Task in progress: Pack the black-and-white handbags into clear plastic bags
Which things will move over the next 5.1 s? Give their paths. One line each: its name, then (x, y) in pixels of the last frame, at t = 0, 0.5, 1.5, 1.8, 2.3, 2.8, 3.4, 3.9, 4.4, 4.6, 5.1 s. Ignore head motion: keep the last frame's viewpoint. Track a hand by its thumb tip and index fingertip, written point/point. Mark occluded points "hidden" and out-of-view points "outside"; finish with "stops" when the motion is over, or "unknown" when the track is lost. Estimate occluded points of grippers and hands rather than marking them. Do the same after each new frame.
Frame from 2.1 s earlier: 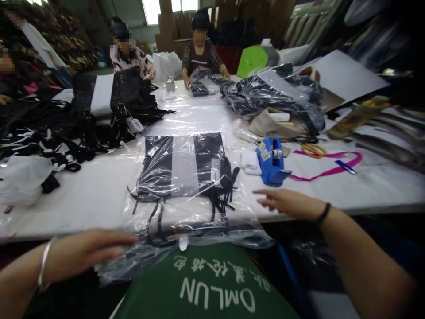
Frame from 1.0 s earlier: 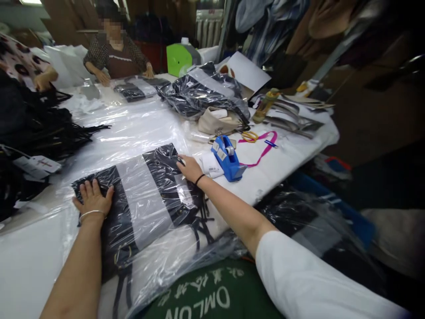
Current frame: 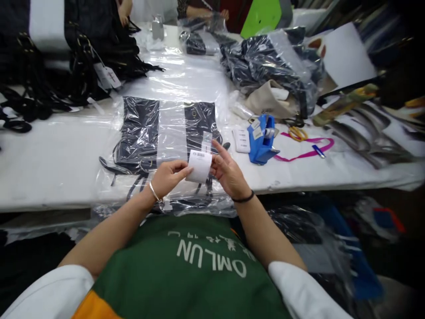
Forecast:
white strip of barcode labels: (199, 166) (191, 177) (196, 182) (195, 178) (242, 141) stops
small barcode sticker: (199, 155) (192, 166) (196, 169) (191, 162) (178, 155) (177, 156) (180, 161) (161, 118) (147, 115) (147, 117) (147, 121)
left hand: (194, 169)/(191, 174) (187, 173)/(189, 166) (190, 171)/(192, 171) (184, 161)/(184, 163) (178, 153)/(177, 155) (179, 152)/(177, 155) (176, 164)/(181, 169) (147, 120)/(150, 121) (149, 130)/(139, 115) (149, 130)/(138, 113) (149, 129)/(143, 119)
right hand: (211, 158)/(208, 144) (194, 174)/(192, 174) (197, 176)/(195, 178) (201, 172)/(195, 167) (248, 138)/(252, 128) (242, 142)/(243, 139) (186, 157)/(188, 160) (162, 116)/(169, 123) (148, 112)/(153, 117) (147, 115)/(152, 119) (149, 119)/(152, 117)

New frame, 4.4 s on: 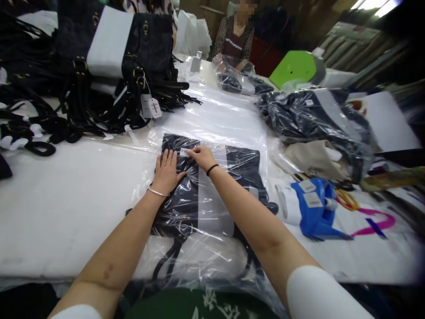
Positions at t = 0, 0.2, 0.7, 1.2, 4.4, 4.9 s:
black-and-white handbag in clear plastic bag: (211, 197) (211, 197) (211, 197) (211, 197) (210, 186) (203, 181)
left hand: (185, 171)/(176, 152) (185, 171)/(176, 151) (184, 170)/(179, 156) (178, 170)/(177, 156) (112, 291)/(107, 279) (139, 264)/(130, 256)
right hand: (186, 150)/(190, 156) (184, 153)/(189, 157) (184, 156)/(188, 154) (179, 167)/(178, 156) (312, 291)/(295, 255) (222, 218)/(219, 201)

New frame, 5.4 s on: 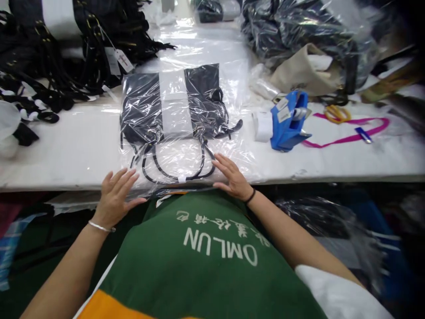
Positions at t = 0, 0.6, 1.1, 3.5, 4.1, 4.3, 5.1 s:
left hand: (141, 195)/(138, 177) (136, 193)/(141, 179) (111, 191)/(125, 176) unknown
right hand: (212, 182)/(210, 160) (263, 174)/(253, 163) (266, 176)/(253, 167) (272, 175)/(270, 175) (268, 177)/(267, 177) (271, 181)/(267, 181) (182, 123)/(176, 131)

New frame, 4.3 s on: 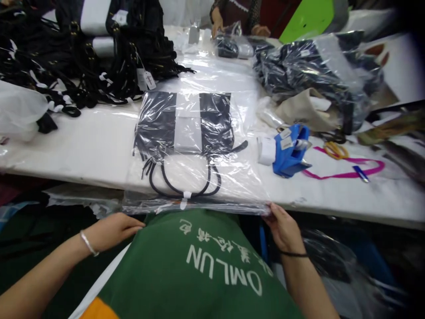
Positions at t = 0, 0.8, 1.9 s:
left hand: (143, 218)/(147, 213) (182, 206)/(195, 201) (183, 153)/(183, 151)
right hand: (272, 203)/(267, 203) (194, 134)/(188, 141) (178, 151)/(172, 145)

